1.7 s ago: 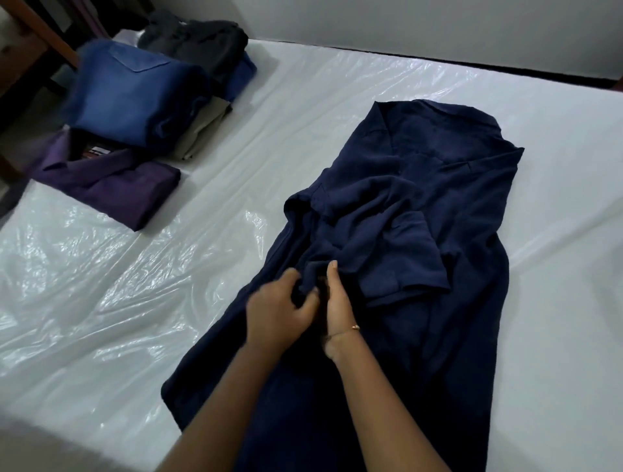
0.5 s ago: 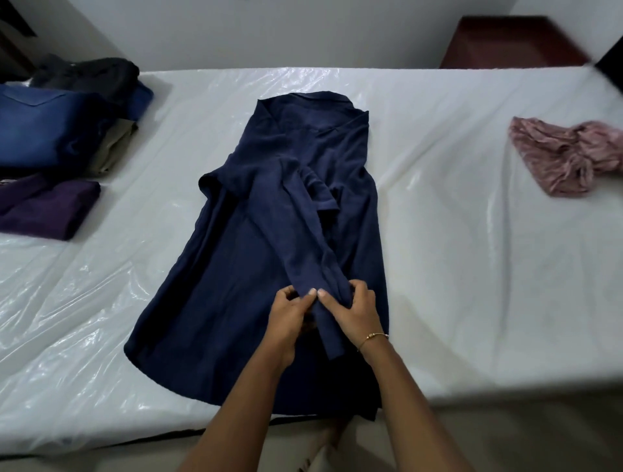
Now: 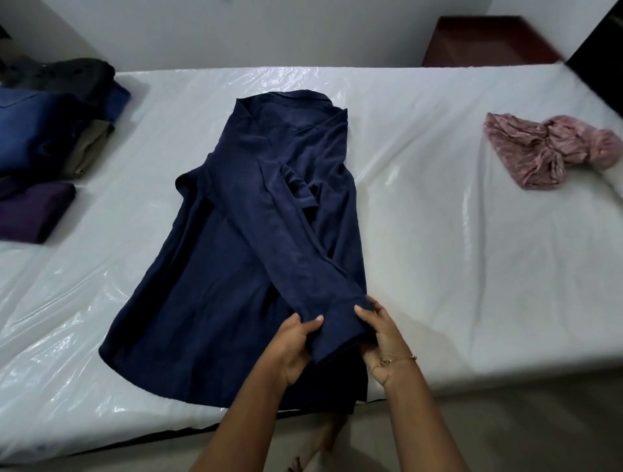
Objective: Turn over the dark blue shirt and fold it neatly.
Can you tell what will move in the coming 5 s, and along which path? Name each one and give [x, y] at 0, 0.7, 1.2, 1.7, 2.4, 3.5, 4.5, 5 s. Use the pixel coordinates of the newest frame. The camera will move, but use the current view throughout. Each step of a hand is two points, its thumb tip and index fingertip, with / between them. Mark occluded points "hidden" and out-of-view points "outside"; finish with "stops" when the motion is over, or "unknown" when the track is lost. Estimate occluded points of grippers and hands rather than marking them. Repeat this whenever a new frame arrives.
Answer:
dark blue shirt: [263, 248] [262, 246] [263, 237] [270, 201] [274, 188] [277, 206] [277, 198] [270, 218]
left hand: [327, 314]/[332, 306] [320, 295]/[319, 255] [278, 234]/[289, 222] [237, 148]/[244, 147] [237, 159]/[226, 136] [191, 195]/[184, 194] [226, 243]/[223, 216] [228, 285]/[218, 271]
right hand: [353, 299]/[352, 293] [379, 290]/[375, 290] [306, 203]/[296, 211] [255, 125]/[244, 134] [270, 177]/[279, 171] [212, 207]/[210, 204] [232, 187]/[237, 184] [239, 227]/[231, 231]

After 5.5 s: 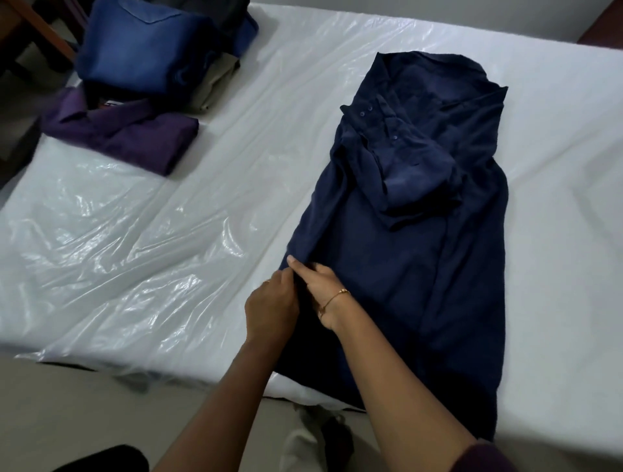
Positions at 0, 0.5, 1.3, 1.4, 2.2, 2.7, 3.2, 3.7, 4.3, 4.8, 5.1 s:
dark blue shirt: [409, 224] [405, 226] [408, 232] [406, 232] [406, 231] [411, 222] [423, 162] [422, 162] [415, 171] [413, 172] [423, 134]
left hand: [293, 289]/[292, 286] [276, 296]/[280, 285] [258, 349]/[286, 300] [260, 353]/[282, 303] [312, 340]/[317, 304] [329, 318]/[334, 318] [343, 161]/[348, 172] [390, 210]/[378, 218] [324, 208]/[360, 180] [338, 224]/[366, 198] [354, 141]/[342, 166]
right hand: [287, 259]/[286, 265] [319, 291]/[334, 286] [362, 313]/[352, 300] [358, 321]/[356, 314] [435, 379]/[464, 357] [460, 357]/[499, 335] [507, 214]/[495, 219] [378, 235]/[408, 214] [492, 274]/[489, 227] [493, 247]/[474, 225] [499, 190]/[487, 207]

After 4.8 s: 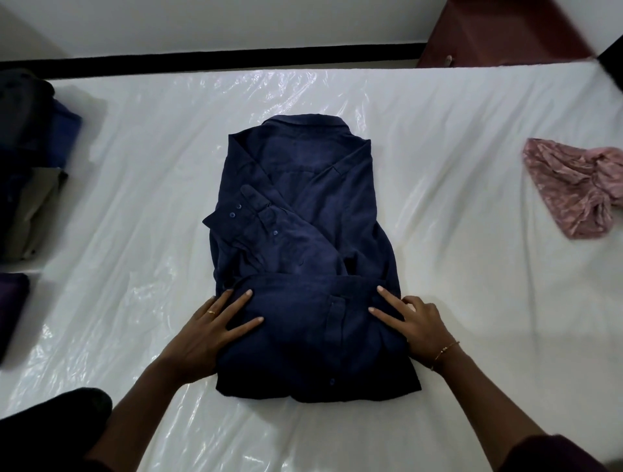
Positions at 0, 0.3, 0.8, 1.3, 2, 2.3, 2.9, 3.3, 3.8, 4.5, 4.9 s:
dark blue shirt: [304, 263] [302, 222] [301, 208] [303, 205] [300, 207] [302, 207] [300, 207] [307, 253] [304, 238] [305, 241] [302, 234]
left hand: [240, 349]/[262, 310] [228, 259]/[228, 276] [210, 223]/[215, 232] [213, 218]/[212, 220] [227, 216]/[233, 204] [202, 255]/[228, 216] [224, 240]/[237, 209] [229, 270]/[233, 256] [215, 209]/[202, 219] [285, 225]/[267, 197] [261, 206]/[224, 199]
right hand: [396, 321]/[374, 301] [388, 260]/[382, 277] [397, 234]/[388, 255] [304, 221]/[308, 203] [337, 221]/[331, 207] [397, 241]/[370, 215] [372, 220]/[356, 216] [396, 265]/[392, 261] [398, 238]/[401, 246] [317, 232]/[334, 215] [315, 227]/[332, 207]

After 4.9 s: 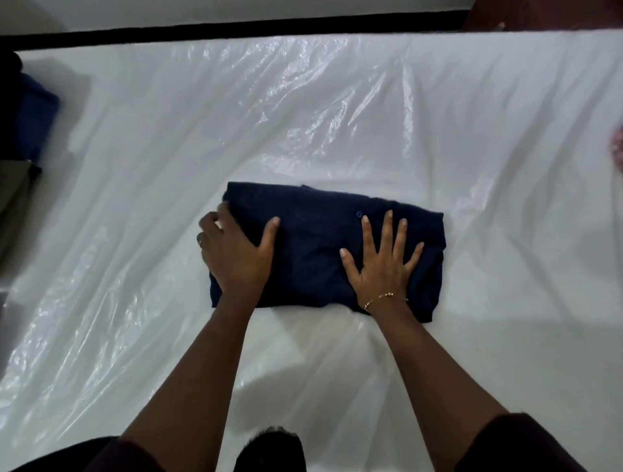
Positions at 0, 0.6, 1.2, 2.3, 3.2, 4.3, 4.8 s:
dark blue shirt: [328, 251] [225, 300] [44, 466] [109, 419] outside outside outside
left hand: [277, 216]/[231, 205] [154, 263]/[175, 273] [164, 464]/[169, 379] outside outside outside outside
right hand: [345, 243]/[367, 216] [244, 272]/[290, 239] [205, 392]/[165, 403] [228, 381]/[234, 388] [164, 466]/[172, 465] outside outside

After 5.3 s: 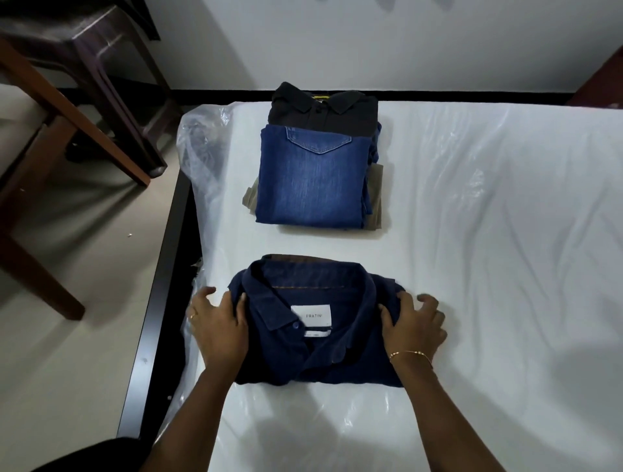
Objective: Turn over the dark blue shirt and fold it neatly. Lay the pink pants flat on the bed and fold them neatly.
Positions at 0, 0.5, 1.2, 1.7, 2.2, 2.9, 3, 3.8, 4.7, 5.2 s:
dark blue shirt: [316, 326] [318, 309] [403, 333] stops
left hand: [239, 297]/[234, 303] [235, 268]/[237, 277] [257, 267]/[235, 246] unknown
right hand: [385, 307]/[399, 299] [405, 286]/[410, 290] [408, 280]/[414, 277] unknown

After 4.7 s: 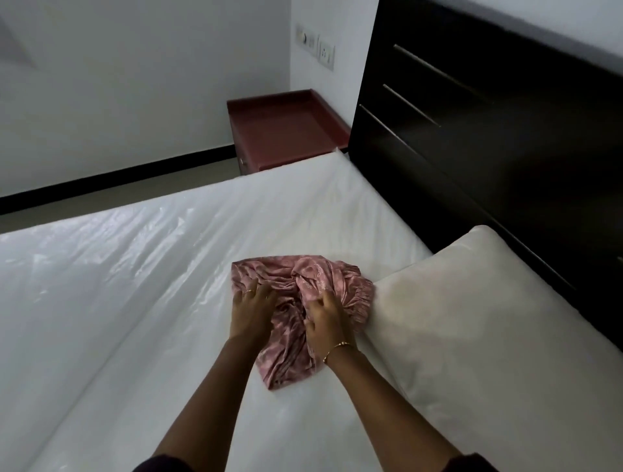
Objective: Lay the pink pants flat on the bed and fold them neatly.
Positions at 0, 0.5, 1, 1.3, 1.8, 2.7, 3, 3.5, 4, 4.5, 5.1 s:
pink patterned pants: [297, 309] [323, 317] hidden hidden hidden hidden hidden hidden hidden hidden hidden
left hand: [270, 338]/[273, 306] [258, 272]/[266, 255] unknown
right hand: [311, 318]/[309, 305] [286, 289]/[291, 279] unknown

